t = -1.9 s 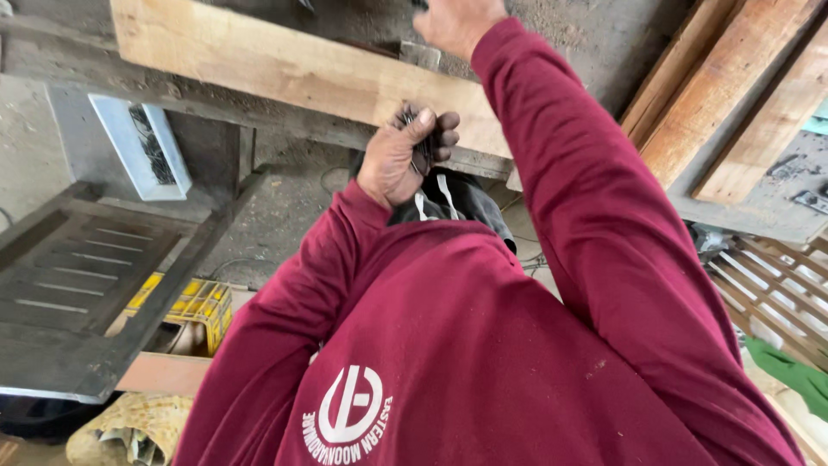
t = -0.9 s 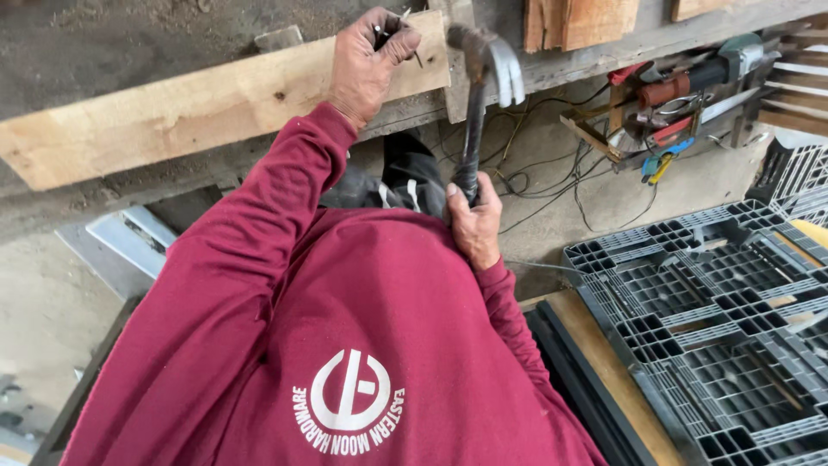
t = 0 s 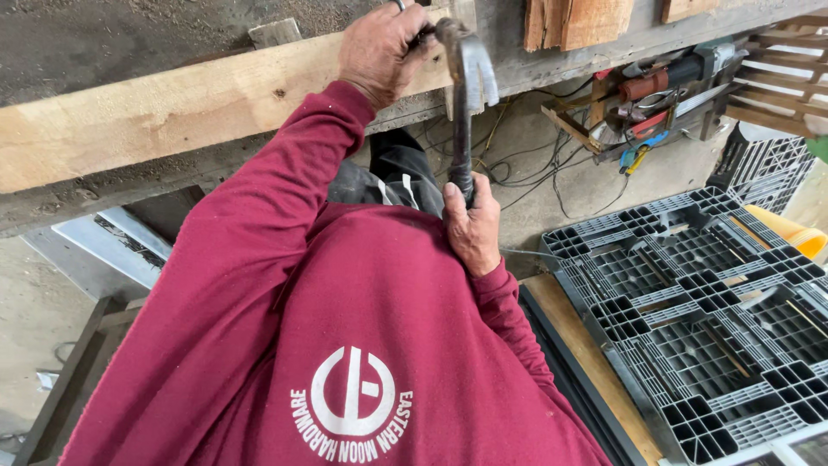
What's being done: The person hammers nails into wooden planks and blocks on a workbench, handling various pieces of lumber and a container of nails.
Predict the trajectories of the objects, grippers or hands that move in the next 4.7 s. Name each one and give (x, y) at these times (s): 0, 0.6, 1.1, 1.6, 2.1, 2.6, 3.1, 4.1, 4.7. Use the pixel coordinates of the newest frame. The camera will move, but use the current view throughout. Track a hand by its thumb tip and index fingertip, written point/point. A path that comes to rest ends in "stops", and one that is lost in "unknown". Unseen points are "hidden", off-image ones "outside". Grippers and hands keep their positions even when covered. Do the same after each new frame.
claw hammer: (462, 114) (613, 170) (715, 357) (722, 334) (788, 406) (460, 117) (470, 133) (488, 156) (644, 230)
bunch of nails: (417, 34) (392, 15) outside outside outside (390, 5) (403, 24) (427, 61) hidden
left hand: (438, 42)/(421, 35) (415, 1)/outside outside outside outside outside (444, 26)/(434, 30) (444, 72)/(445, 58) (388, 11)/(391, 25)
right hand: (452, 187)/(458, 180) (499, 212)/(501, 188) (578, 242)/(569, 213) (511, 199)/(503, 191) (597, 233)/(586, 208) (445, 164)/(443, 176) (450, 187)/(449, 190) (480, 213)/(481, 213) (581, 257)/(565, 236)

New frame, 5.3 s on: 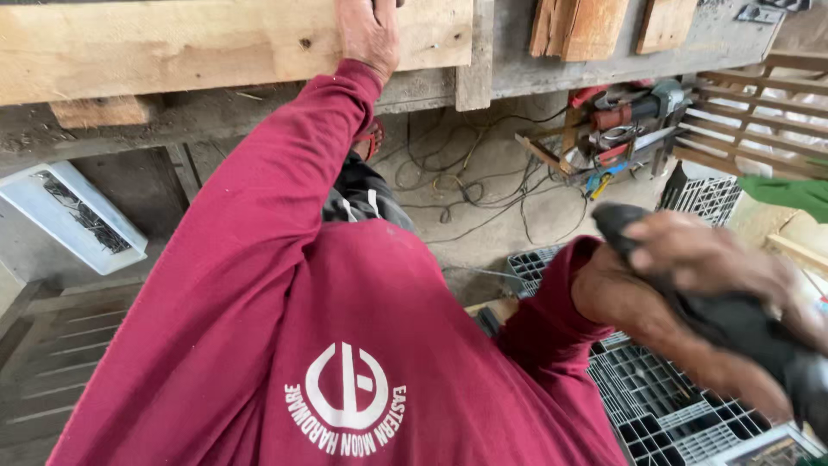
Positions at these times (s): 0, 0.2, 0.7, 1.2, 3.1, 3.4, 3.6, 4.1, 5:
claw hammer: (757, 339) (465, 145) (465, 140) (427, 147) hidden hidden hidden hidden hidden
bunch of nails: hidden hidden hidden hidden (146, 180) (118, 181) (97, 181) outside hidden
long pale wooden plank: (220, 45) (220, 45) (220, 45) (220, 45) (220, 45) (189, 76) (157, 73) (149, 58) (225, 67)
short reddish wooden block: (101, 113) (101, 113) (101, 113) (101, 113) (101, 113) (101, 113) (101, 113) (70, 132) outside
left hand: outside/(387, 6) outside/(381, 4) outside/(395, 11) (381, 21)/(379, 15) (170, 165)/(147, 153) (187, 114)/(128, 44) (145, 168)/(79, 141) outside (236, 116)/(179, 33)
right hand: (659, 295)/(669, 248) (466, 184)/(466, 187) (457, 175)/(460, 183) (439, 190)/(442, 198) unknown

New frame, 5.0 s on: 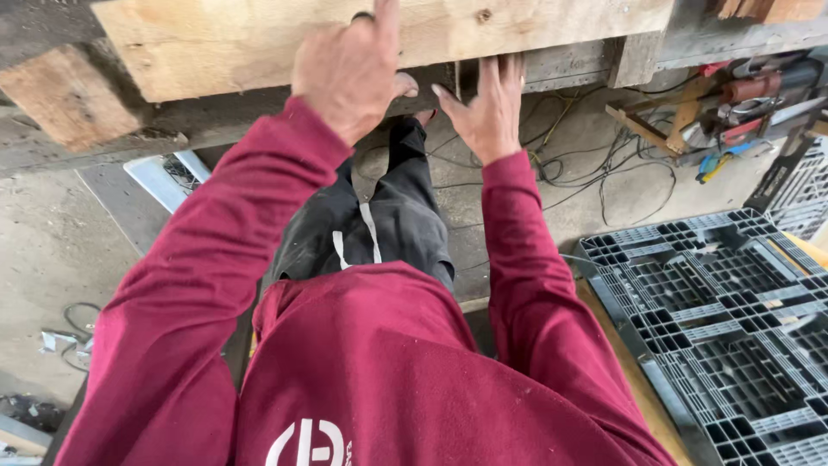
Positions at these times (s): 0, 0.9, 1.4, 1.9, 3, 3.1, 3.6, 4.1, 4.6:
bunch of nails: hidden hidden hidden hidden outside outside (453, 4) (441, 4) (387, 20)
long pale wooden plank: (408, 28) (452, 24) (449, 34) (428, 44) (384, 31) stops
grey wooden batten: (468, 75) hidden hidden hidden (492, 92) stops
left hand: (413, 87)/outside (455, 67)/outside (453, 73)/(431, 26) (400, 34)/(402, 35) outside outside outside outside outside/(415, 2)
right hand: (439, 88)/(477, 43) (434, 66)/(438, 18) (434, 67)/(434, 32) (464, 101)/(500, 36) outside outside outside outside (554, 62)/(563, 36)

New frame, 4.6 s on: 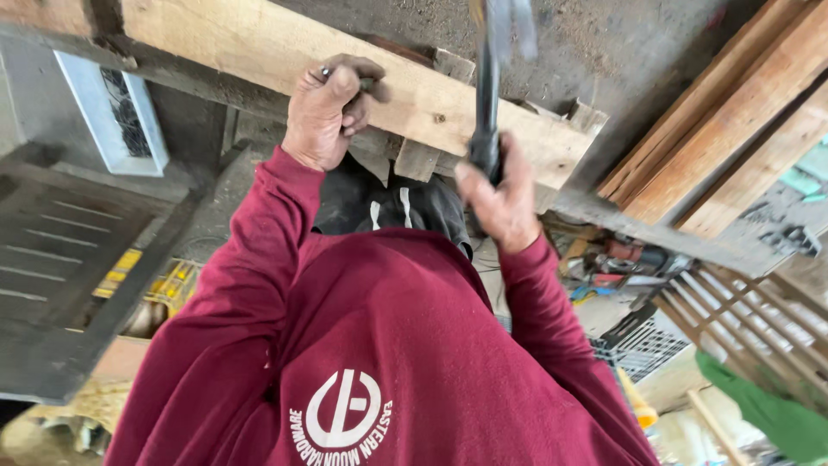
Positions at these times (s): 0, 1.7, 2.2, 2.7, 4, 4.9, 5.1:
claw hammer: (488, 91) (428, 274) (467, 278) (515, 344) (406, 240) (402, 244) (409, 253)
bunch of nails: (344, 80) (423, 70) hidden hidden hidden (388, 90) (387, 95)
left hand: (352, 68)/(373, 78) (426, 79)/(428, 69) (431, 27)/(422, 33) (432, 16)/(422, 12) (422, 26)/(410, 45) (408, 99)/(407, 87) (409, 107)/(407, 93)
right hand: (462, 170)/(476, 154) (435, 251)/(434, 253) (459, 312)/(460, 276) (494, 327)/(491, 293) (435, 223)/(434, 233) (414, 214)/(415, 222) (415, 230)/(416, 237)

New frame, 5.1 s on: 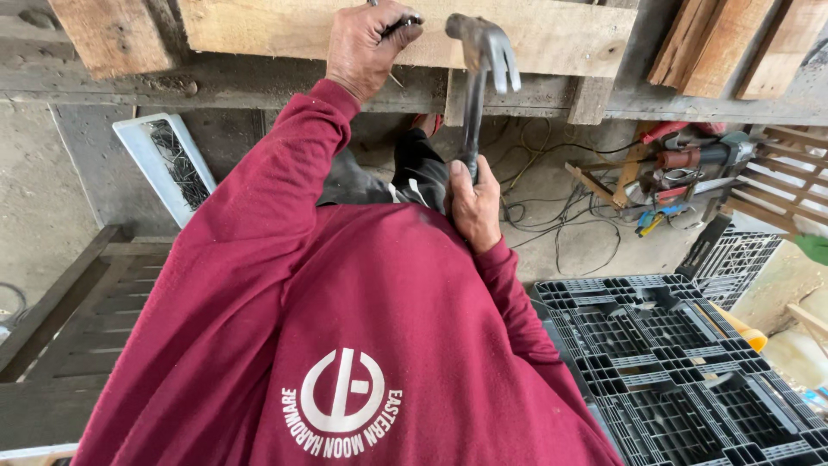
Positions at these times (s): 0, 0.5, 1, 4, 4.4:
claw hammer: (474, 111) (487, 124) (478, 106) (437, 136) (364, 151)
bunch of nails: (399, 25) (407, 33) hidden hidden (78, 115)
short reddish wooden block: (116, 35) (116, 35) (116, 35) (116, 35) (120, 62)
right hand: (454, 164)/(456, 174) (459, 177)/(459, 183) (454, 172)/(456, 181) (409, 183)/(418, 193) (358, 191)/(377, 180)

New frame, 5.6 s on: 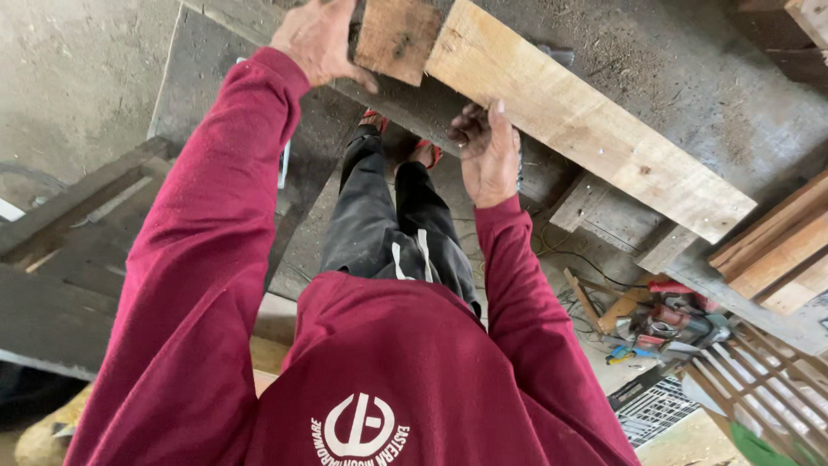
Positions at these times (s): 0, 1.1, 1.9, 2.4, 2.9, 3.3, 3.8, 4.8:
claw hammer: (520, 153) (520, 153) (520, 153) (520, 153) (520, 153) (520, 153) (520, 153) (496, 156)
bunch of nails: hidden (384, 77) (382, 72) (386, 48) (390, 21) (380, 41) (381, 34) hidden
long pale wooden plank: (582, 123) (575, 99) (576, 115) (581, 109) (577, 108) (569, 100) (581, 91) (637, 114)
short reddish wooden block: (396, 39) (412, 35) (412, 52) (409, 51) (406, 50) (413, 33) hidden hidden
left hand: (376, 87)/outside (408, 64)/(399, 35) (414, 81)/(400, 11) unknown
right hand: (505, 105)/(482, 106) (429, 88)/(449, 63) (437, 107)/(457, 77) (446, 92)/(443, 65) (446, 96)/(447, 70) (432, 96)/(455, 64) (433, 112)/(467, 98) (492, 205)/(518, 188)

